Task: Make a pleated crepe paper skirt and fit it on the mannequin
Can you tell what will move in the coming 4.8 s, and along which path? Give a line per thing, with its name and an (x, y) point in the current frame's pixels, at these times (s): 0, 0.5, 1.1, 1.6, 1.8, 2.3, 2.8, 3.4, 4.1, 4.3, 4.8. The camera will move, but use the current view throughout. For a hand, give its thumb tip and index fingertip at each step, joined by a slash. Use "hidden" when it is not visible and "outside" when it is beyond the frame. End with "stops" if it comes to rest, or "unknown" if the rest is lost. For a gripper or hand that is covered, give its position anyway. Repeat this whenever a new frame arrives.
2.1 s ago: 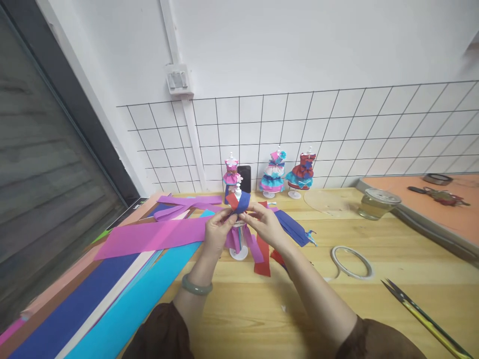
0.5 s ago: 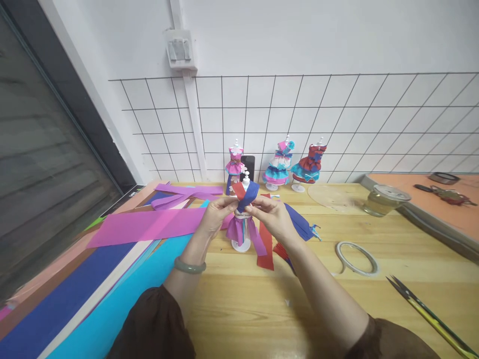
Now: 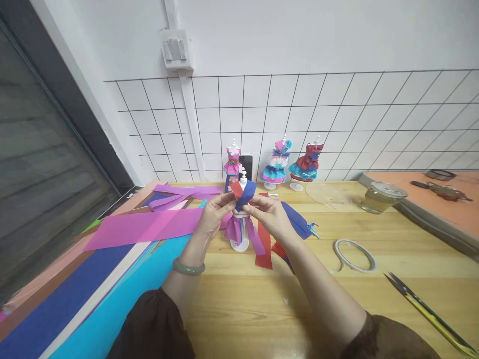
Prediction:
roll of white double-sided tape: (356, 255) (356, 255) (356, 255) (356, 255) (356, 255) (356, 255) (356, 255) (356, 255) (351, 254) (351, 254) (351, 244)
left hand: (235, 204)/(238, 194) (236, 203)/(239, 195) (236, 203)/(241, 196) (238, 205)/(244, 194) (240, 207)/(245, 196) (240, 206)/(246, 195) (240, 208)/(245, 198) (241, 209)/(243, 197) (239, 210)/(238, 190) (223, 193)/(223, 181) (238, 204)/(243, 202)
right hand: (245, 210)/(240, 197) (246, 208)/(240, 196) (245, 207)/(239, 196) (245, 207)/(239, 195) (245, 208)/(240, 198) (246, 207)/(240, 201) (245, 207)/(240, 201) (299, 222)/(295, 215) (359, 254)/(353, 249) (351, 261)/(345, 259) (349, 255)/(344, 253)

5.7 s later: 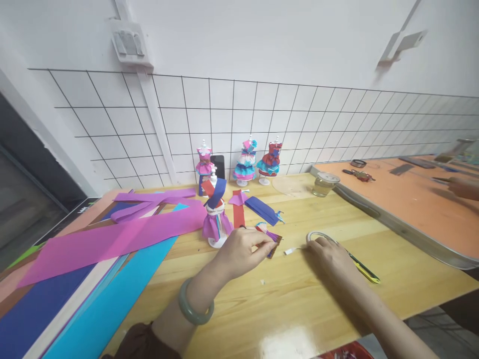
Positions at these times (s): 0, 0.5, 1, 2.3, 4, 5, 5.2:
roll of white double-sided tape: (322, 240) (322, 237) (326, 216) (311, 269) hidden (300, 294) (294, 288)
left hand: (272, 244)/(275, 254) (269, 250)/(274, 257) (268, 254)/(272, 257) (265, 271)/(265, 275) (255, 262)/(249, 270) (246, 250)/(241, 260) (236, 243)/(231, 253)
right hand: (316, 255)/(309, 249) (321, 244)/(313, 245) (324, 227)/(314, 225) (302, 288)/(302, 291) unknown

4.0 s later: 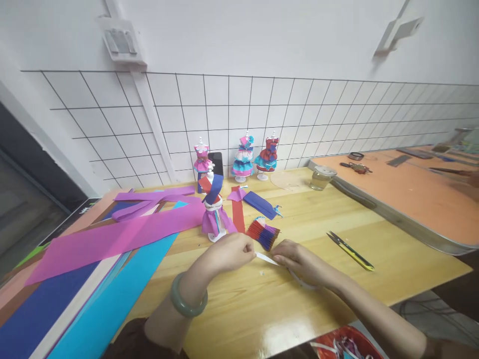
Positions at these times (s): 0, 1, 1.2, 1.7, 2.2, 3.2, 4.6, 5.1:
roll of white double-sided tape: hidden (296, 281) (290, 276) (277, 237) (264, 221) (258, 216) (240, 209) (257, 212)
left hand: (253, 254)/(247, 261) (243, 242)/(239, 253) (234, 237)/(230, 246) (206, 213)/(204, 225) (204, 204)/(207, 209) (204, 203)/(206, 207) (206, 199)/(207, 197) (205, 198)/(206, 197)

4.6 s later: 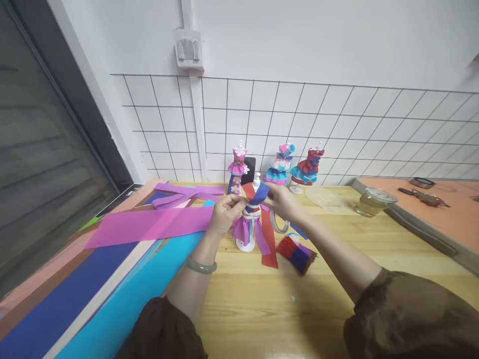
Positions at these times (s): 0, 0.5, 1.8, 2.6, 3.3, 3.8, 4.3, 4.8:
roll of white double-sided tape: (280, 220) (302, 228) (287, 234) (297, 247) (296, 245) (298, 248) (304, 252) (301, 239)
left hand: (246, 203)/(246, 201) (246, 201)/(246, 201) (244, 203)/(242, 198) (263, 212)/(256, 198) (259, 209)/(253, 194) (262, 212)/(252, 195) (261, 208)/(256, 197) (266, 207)/(261, 195)
right hand: (256, 199)/(261, 200) (273, 202)/(286, 205) (266, 202)/(275, 212) (277, 217)/(266, 207) (271, 212)/(262, 204) (268, 213)/(260, 202) (269, 218)/(262, 206) (274, 206)/(272, 207)

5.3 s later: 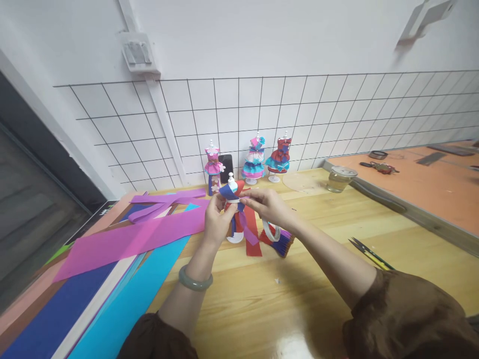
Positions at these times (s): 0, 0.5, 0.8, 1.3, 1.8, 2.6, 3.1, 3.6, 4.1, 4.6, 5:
small white mannequin with red and blue bodice and magenta paper skirt: (234, 208) (233, 208) (233, 208) (237, 210) (238, 210) (238, 211) (239, 214) (239, 213) (253, 221) stops
roll of white double-sided tape: (271, 227) (271, 244) (270, 245) (275, 237) (278, 240) (278, 241) (278, 250) (278, 244) (298, 250) stops
left hand: (237, 203)/(232, 192) (238, 203)/(234, 192) (238, 204)/(233, 192) (239, 207)/(235, 196) (239, 209)/(236, 198) (240, 211)/(237, 200) (239, 217)/(238, 207) (240, 215)/(239, 205) (255, 222)/(251, 209) (257, 220)/(254, 205) (256, 222)/(255, 207)
right hand: (244, 201)/(237, 198) (242, 205)/(232, 205) (244, 211)/(238, 210) (249, 206)/(249, 207) (249, 209)/(245, 208) (249, 210)/(244, 211) (246, 217)/(243, 217) (249, 216)/(247, 207) (262, 220)/(260, 212) (263, 218)/(261, 215) (262, 219)/(262, 219)

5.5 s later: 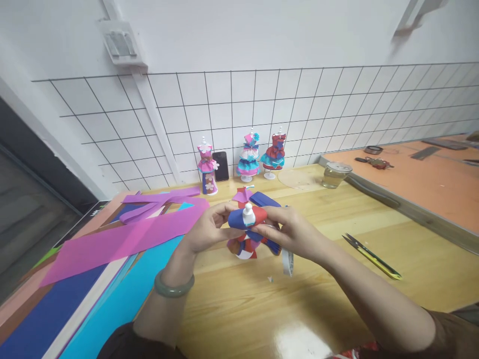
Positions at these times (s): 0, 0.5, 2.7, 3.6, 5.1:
small white mannequin with red and blue bodice and magenta paper skirt: (245, 232) (244, 249) (237, 259) (258, 247) (254, 246)
roll of white double-sided tape: (288, 261) (288, 279) (268, 280) hidden (272, 302)
left hand: (242, 233)/(243, 217) (235, 238)/(240, 229) (247, 241)/(256, 240) (265, 258)/(272, 243) (253, 255)/(263, 249)
right hand: (256, 228)/(255, 227) (252, 243)/(251, 236) (249, 253)/(242, 252) unknown

